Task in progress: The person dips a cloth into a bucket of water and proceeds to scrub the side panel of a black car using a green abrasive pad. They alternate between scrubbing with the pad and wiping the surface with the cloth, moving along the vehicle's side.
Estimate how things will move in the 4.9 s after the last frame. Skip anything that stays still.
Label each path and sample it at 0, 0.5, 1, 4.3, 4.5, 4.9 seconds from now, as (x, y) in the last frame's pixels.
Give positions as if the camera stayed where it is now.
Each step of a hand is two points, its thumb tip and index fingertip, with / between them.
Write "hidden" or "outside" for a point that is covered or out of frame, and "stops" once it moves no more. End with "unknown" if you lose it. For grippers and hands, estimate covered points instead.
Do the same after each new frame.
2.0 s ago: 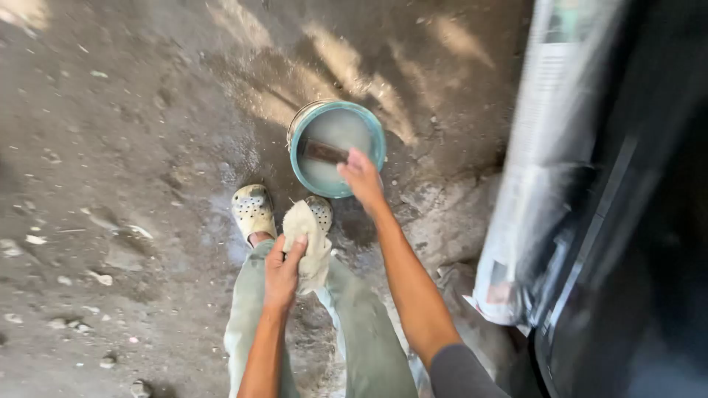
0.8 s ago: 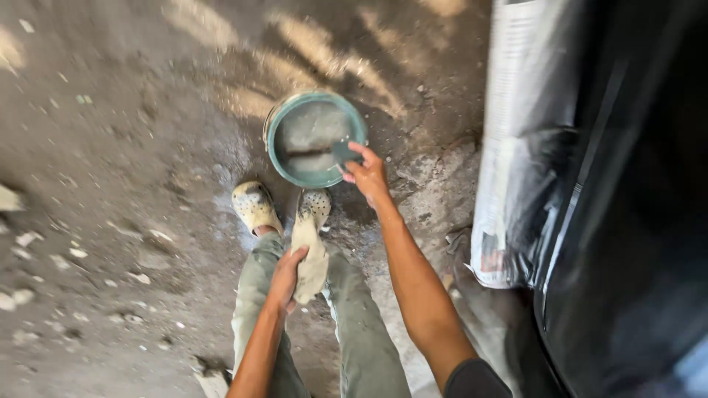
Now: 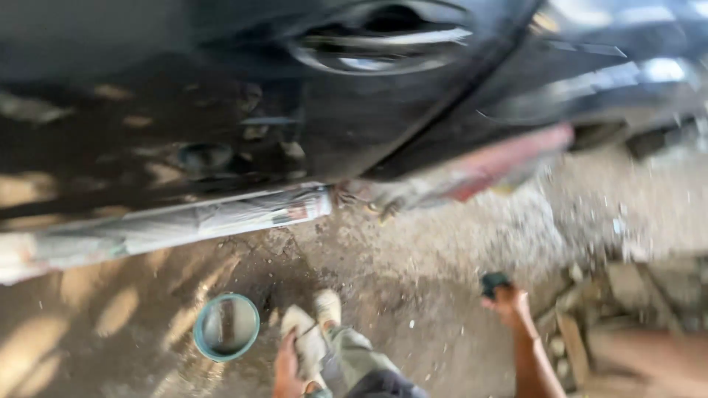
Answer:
off-white cloth: (304, 339) (416, 289) (522, 269) hidden outside outside
green abrasive pad: (494, 285) outside outside outside outside outside
left hand: (293, 329)/(306, 326) (425, 271)/(430, 281) (529, 257)/(526, 269) unknown
right hand: (492, 285)/(489, 278) outside outside outside outside outside

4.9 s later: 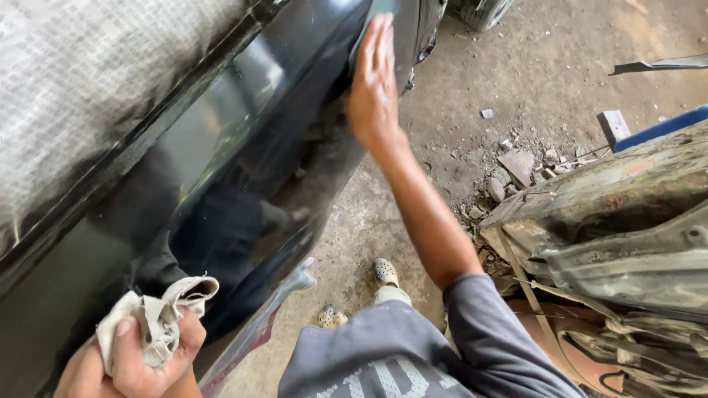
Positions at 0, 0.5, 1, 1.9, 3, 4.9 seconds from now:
off-white cloth: (155, 318) (155, 333) (142, 324) (256, 97) (229, 230) hidden
green abrasive pad: (375, 22) (361, 40) (365, 13) (396, 220) (386, 232) (325, 158)
left hand: (178, 308)/(122, 319) (183, 328)/(122, 336) (156, 314)/(111, 328) (279, 107)/(271, 67) (263, 239)/(262, 223) unknown
right hand: (369, 82)/(377, 15) (366, 88)/(371, 30) (359, 75)/(365, 21) (407, 228)/(393, 211) (392, 234)/(388, 225) (298, 210)/(335, 164)

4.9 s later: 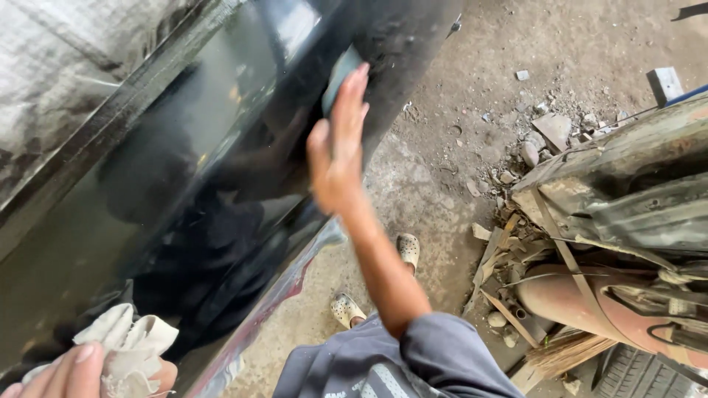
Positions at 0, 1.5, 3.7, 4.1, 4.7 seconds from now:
off-white cloth: hidden (138, 336) (111, 355) (105, 379) (119, 380)
green abrasive pad: (342, 77) (302, 104) (439, 62) (376, 87) (380, 95)
right hand: (316, 130)/(351, 86) (309, 133)/(334, 83) (427, 65)/(428, 41) (368, 128)/(380, 85) (376, 130)/(392, 85)

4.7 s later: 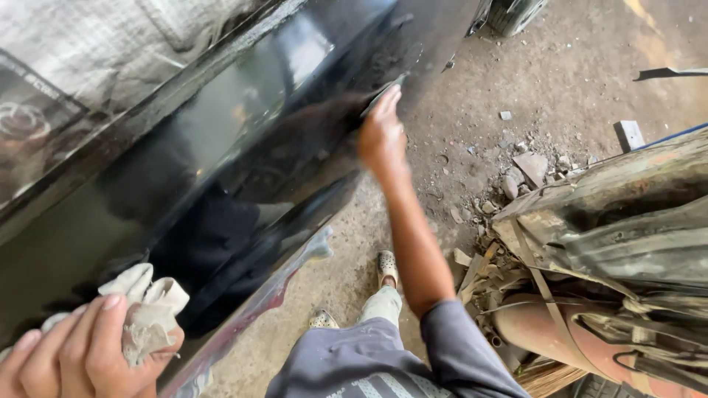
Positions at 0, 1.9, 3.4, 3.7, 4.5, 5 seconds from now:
off-white cloth: (144, 310) (129, 322) (139, 316) (138, 321) (121, 313) (127, 323)
green abrasive pad: (382, 96) (384, 72) (372, 98) (374, 85) (387, 31) (324, 120)
left hand: (173, 323)/(116, 302) (158, 337)/(95, 319) (168, 322)/(109, 305) (169, 323)/(107, 308) (154, 321)/(92, 309) (148, 339)/(90, 319)
right hand: (376, 127)/(392, 88) (364, 128)/(386, 76) (366, 141)/(381, 95) (369, 135)/(382, 82) (375, 96)/(388, 31) (339, 148)/(348, 103)

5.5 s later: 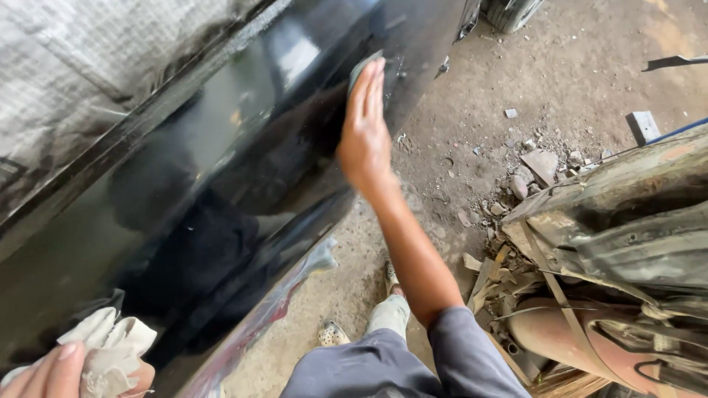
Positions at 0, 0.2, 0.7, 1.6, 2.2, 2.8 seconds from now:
off-white cloth: (111, 352) (116, 349) (157, 312) (354, 89) (313, 123) (178, 186)
green abrasive pad: (364, 70) (322, 144) (343, 141) (420, 212) (410, 222) (332, 275)
left hand: (136, 368)/(75, 351) (136, 360)/(78, 345) (173, 318)/(131, 298) (371, 88)/(378, 49) (314, 132)/(329, 107) (214, 186)/(222, 144)
right hand: (354, 136)/(365, 79) (336, 169)/(340, 127) (365, 179)/(353, 126) (430, 218)/(416, 205) (412, 230)/(403, 218) (335, 278)/(327, 268)

